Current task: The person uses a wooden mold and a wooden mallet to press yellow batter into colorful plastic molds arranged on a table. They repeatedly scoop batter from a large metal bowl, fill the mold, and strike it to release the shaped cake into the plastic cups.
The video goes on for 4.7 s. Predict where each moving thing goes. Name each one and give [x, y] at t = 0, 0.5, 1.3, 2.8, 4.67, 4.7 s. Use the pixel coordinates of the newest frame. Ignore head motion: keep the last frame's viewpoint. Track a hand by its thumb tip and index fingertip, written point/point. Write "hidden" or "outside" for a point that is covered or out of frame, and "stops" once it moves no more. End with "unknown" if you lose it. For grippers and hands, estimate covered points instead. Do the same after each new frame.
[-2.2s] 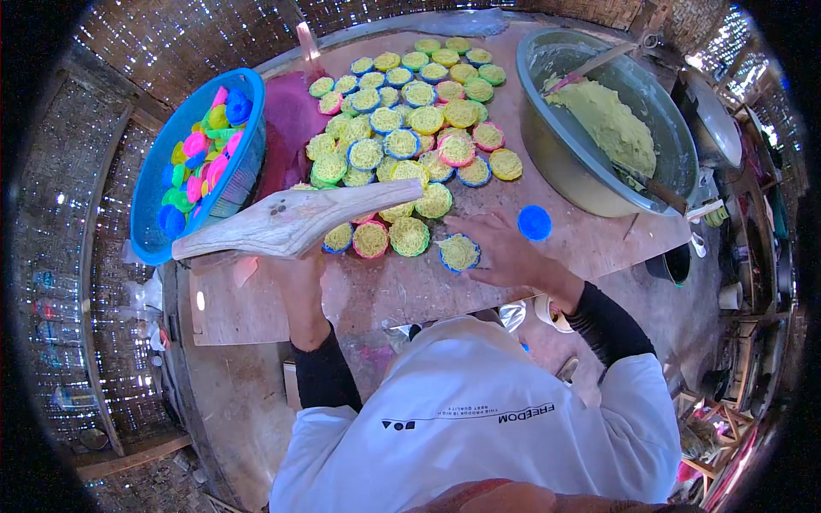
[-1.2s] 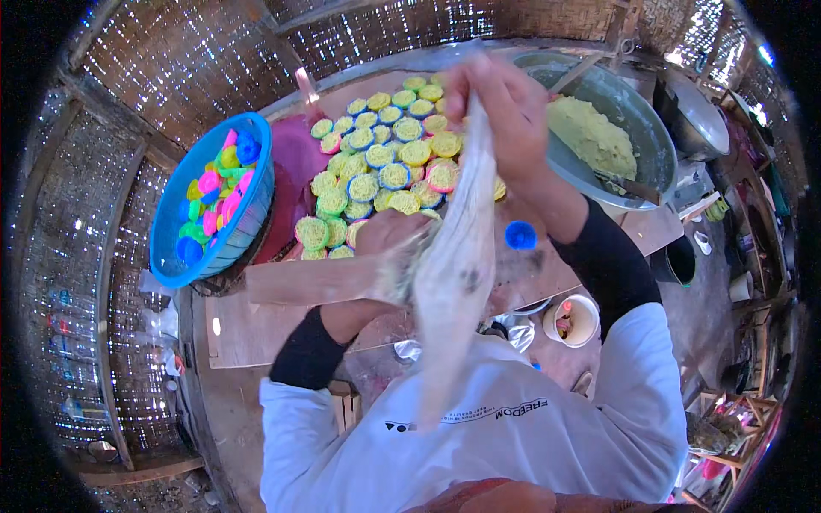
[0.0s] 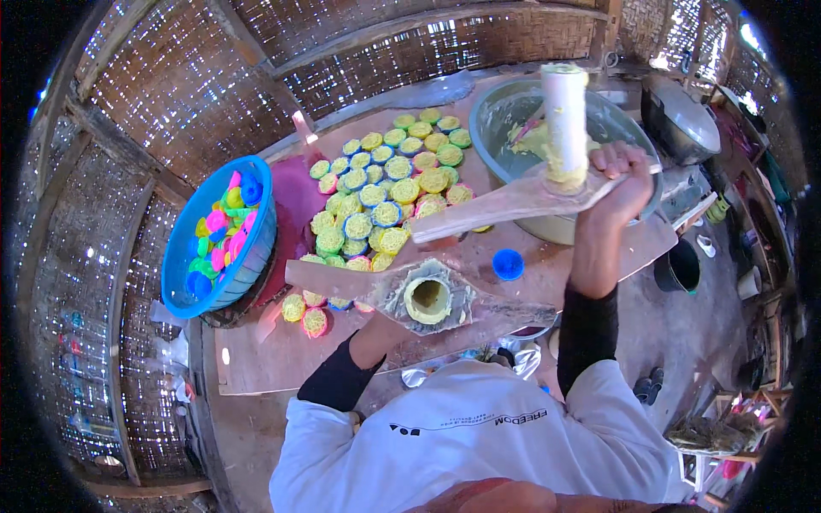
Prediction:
wooden press plunger with white rod: [558, 186] [336, 174] [384, 154] [388, 138] [275, 181] [276, 180]
wooden press mold with brass barrel: [427, 298] [287, 325] [375, 239] [427, 188] [319, 204] [320, 203]
metal spatula with wooden handle: hidden hidden [644, 160] [603, 141] [377, 214] [378, 216]
left hand: [446, 296]/[454, 263] [328, 244]/[288, 244] [370, 179]/[334, 169] [414, 161]/[397, 153] [321, 191]/[293, 192] [312, 191]/[291, 194]
right hand: [634, 148]/[633, 157] [579, 189]/[582, 179] [664, 165]/[667, 165] [640, 162]/[631, 154] [428, 241]/[425, 222] [427, 247]/[424, 228]

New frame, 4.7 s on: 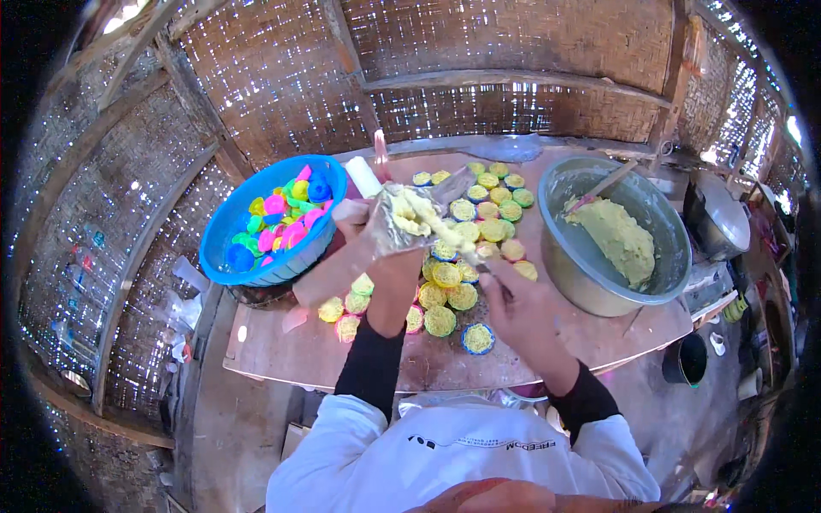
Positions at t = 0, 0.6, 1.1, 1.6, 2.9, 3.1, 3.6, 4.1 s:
wooden press plunger with white rod: [369, 187] [380, 182] [392, 200] [455, 321] [498, 295] [520, 271] [495, 309] [493, 309]
wooden press mold with brass barrel: [404, 221] [410, 220] [276, 236] [361, 254] [475, 315] [485, 295] [473, 323] [473, 323]
metal spatula with wooden handle: [462, 246] [474, 262] [653, 278] [660, 274] stops
left hand: [400, 208]/[379, 204] [381, 205]/[385, 203] [300, 228]/[289, 193] [378, 295]/[374, 262] [492, 347]/[487, 301] [435, 270]/[468, 221] [394, 247]/[416, 247] [396, 249]/[424, 240]
right hand: [489, 284]/[490, 268] [500, 297]/[501, 280] [656, 258]/[660, 260] [489, 301]/[448, 302] [528, 347]/[515, 330] [565, 317]/[536, 325] [534, 326]/[536, 350] [528, 327]/[545, 347]

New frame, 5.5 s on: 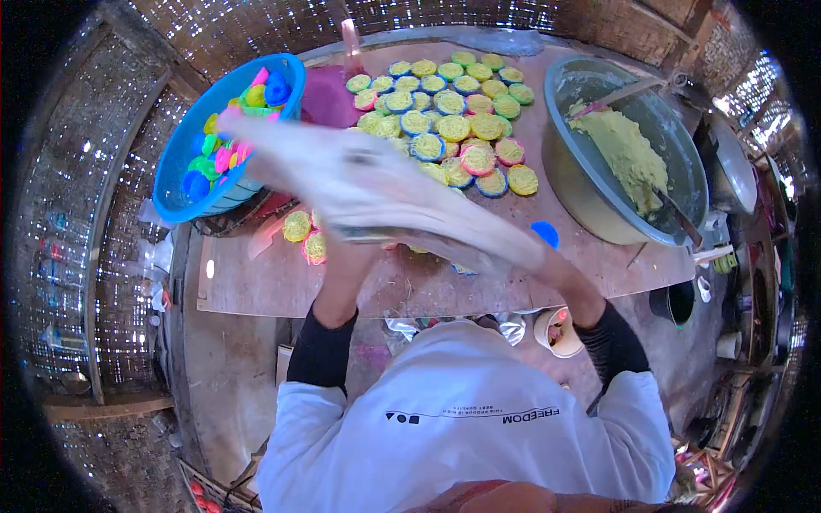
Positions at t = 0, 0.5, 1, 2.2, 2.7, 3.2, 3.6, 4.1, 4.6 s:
wooden press plunger with white rod: [372, 186] [161, 309] [179, 322] [507, 208] [511, 221] [485, 227] [491, 228] [469, 229] [476, 225]
wooden press mold with brass barrel: [372, 236] [197, 325] [207, 334] [458, 232] [477, 240] [460, 244] [469, 250] [448, 247] [457, 247]
blue plastic cup mold: [463, 268] [450, 257] [345, 260] stops
left hand: [386, 225]/[358, 189] [210, 305]/[214, 309] [217, 325]/[215, 323] [473, 251]/[464, 211] [348, 131]/[404, 109] [367, 148]/[382, 166] [380, 159]/[391, 175] [360, 152]/[372, 173] [368, 150]/[379, 171]
right hand: [490, 267]/[475, 240] [458, 279]/[441, 221] [366, 274]/[337, 233] [541, 287]/[513, 273] [556, 238]/[534, 271] [513, 244]/[533, 287] [518, 246]/[553, 286] [501, 250]/[546, 284] [505, 253]/[551, 284]

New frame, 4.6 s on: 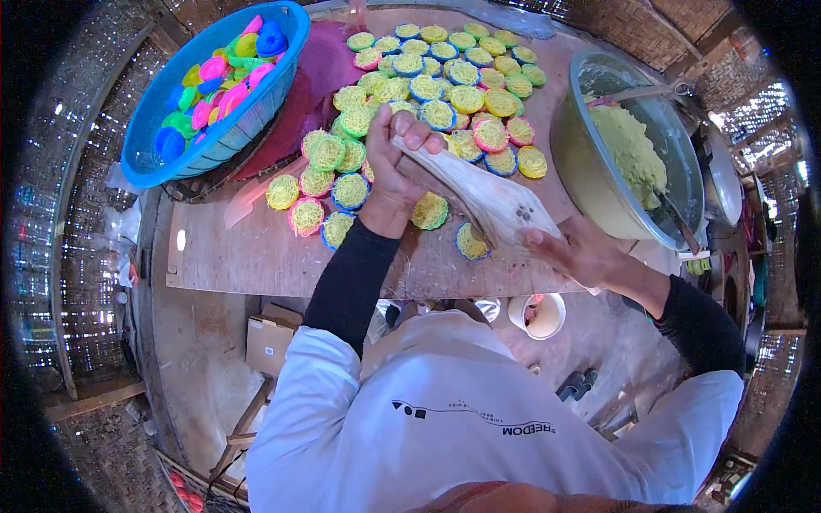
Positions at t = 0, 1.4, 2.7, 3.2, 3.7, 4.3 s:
wooden press plunger with white rod: [500, 205] [558, 197] [186, 303] [224, 292] [443, 253] [742, 292]
wooden press mold with brass barrel: [477, 227] [527, 195] [213, 319] [244, 324] [370, 214] [543, 181]
blue plastic cup mold: [473, 241] [471, 240] [415, 177] [365, 150] hidden hidden
left hand: [382, 109]/[395, 133] [467, 246]/[471, 214] [208, 294]/[196, 290] [243, 287]/[231, 280] [421, 239]/[423, 210] [546, 227]/[559, 185]
right hand: [529, 238]/[564, 273] [573, 231]/[552, 223] [418, 200]/[415, 131] [366, 159]/[376, 104] [515, 56]/[500, 69] [773, 255]/[780, 229]

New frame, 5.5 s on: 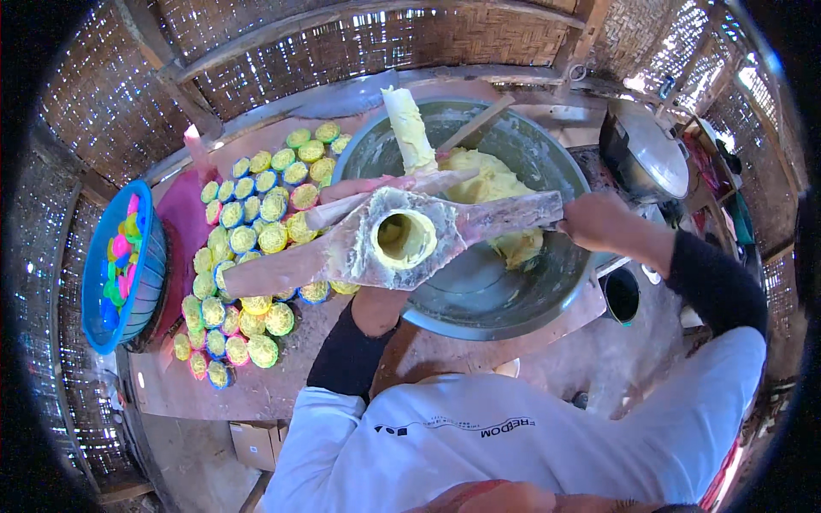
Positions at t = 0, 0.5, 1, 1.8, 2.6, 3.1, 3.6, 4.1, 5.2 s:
wooden press plunger with white rod: [417, 167] [418, 173] [423, 168] [424, 165] [426, 133] [434, 125] [399, 104] [410, 110] [330, 338]
wooden press mold with brass barrel: [403, 237] [410, 244] [417, 228] [420, 225] [452, 208] [455, 185] [433, 156] [462, 169] [154, 347]
metal spatula with wooden handle: [552, 227] [553, 250] [544, 256] [533, 264] [609, 257] [579, 264] [513, 276] [529, 251] [566, 225]
left hand: [414, 210]/[411, 170] [405, 215]/[397, 179] [436, 214]/[442, 180] [449, 222]/[418, 180] [459, 210]/[437, 173] [463, 202]/[447, 166] [346, 142]/[394, 119] [436, 166]/[427, 136] [202, 346]/[172, 296]
right hand: [572, 230]/[580, 232] [580, 258]/[582, 260] [573, 265]/[575, 265] [553, 267]/[556, 268] [653, 278]/[644, 254] [619, 305]/[617, 270] [553, 314]/[531, 318] [545, 297]/[548, 277] [494, 229]/[487, 229]

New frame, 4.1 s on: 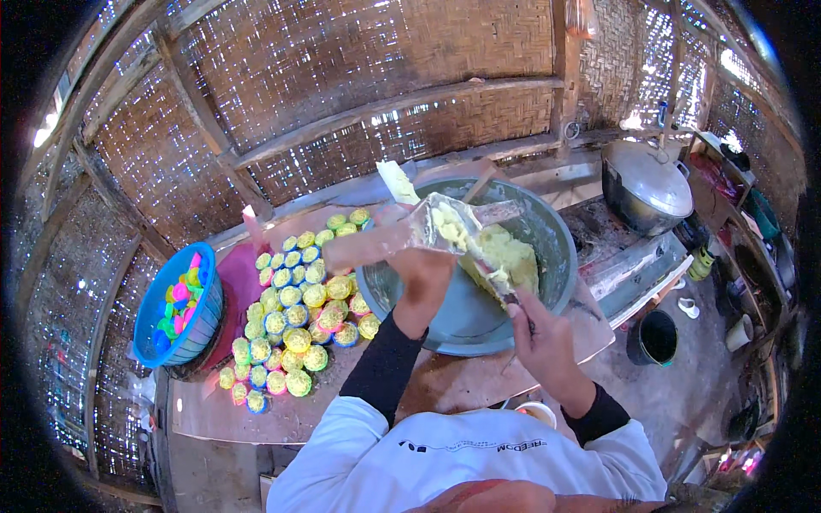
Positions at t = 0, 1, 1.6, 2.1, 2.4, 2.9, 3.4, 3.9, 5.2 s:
wooden press plunger with white rod: [402, 189] [338, 313] [335, 339] [209, 384] [201, 377] [188, 410] [205, 433] [204, 425] [224, 390]
wooden press mold with brass barrel: [443, 226] [227, 306] [227, 351] [212, 395] [226, 396] hidden hidden hidden [237, 420]
metal spatula with wooden handle: [494, 276] [545, 261] stops
pink plastic cup mold: hidden hidden hidden hidden hidden [180, 318] [207, 314] [191, 295] [366, 393]
yellow plastic cup mold: hidden hidden hidden hidden hidden hidden [214, 322] [193, 306] [356, 426]
pink plastic cup mold: hidden hidden hidden hidden hidden hidden hidden [190, 312] [309, 421]
left hand: [423, 225]/[416, 206] [259, 310]/[247, 279] [244, 353]/[237, 338] [227, 417]/[222, 386] [232, 407]/[226, 380] [195, 394]/[189, 384] [221, 421]/[216, 417] [231, 436]/[225, 430] [247, 405]/[238, 389]
right hand: [515, 311]/[517, 296] [480, 272]/[478, 275] [336, 333]/[330, 318] [208, 420]/[212, 353] [207, 420]/[198, 365] [194, 324]/[180, 318] [206, 307]/[208, 306] [194, 293]/[194, 289] [378, 388]/[389, 381]

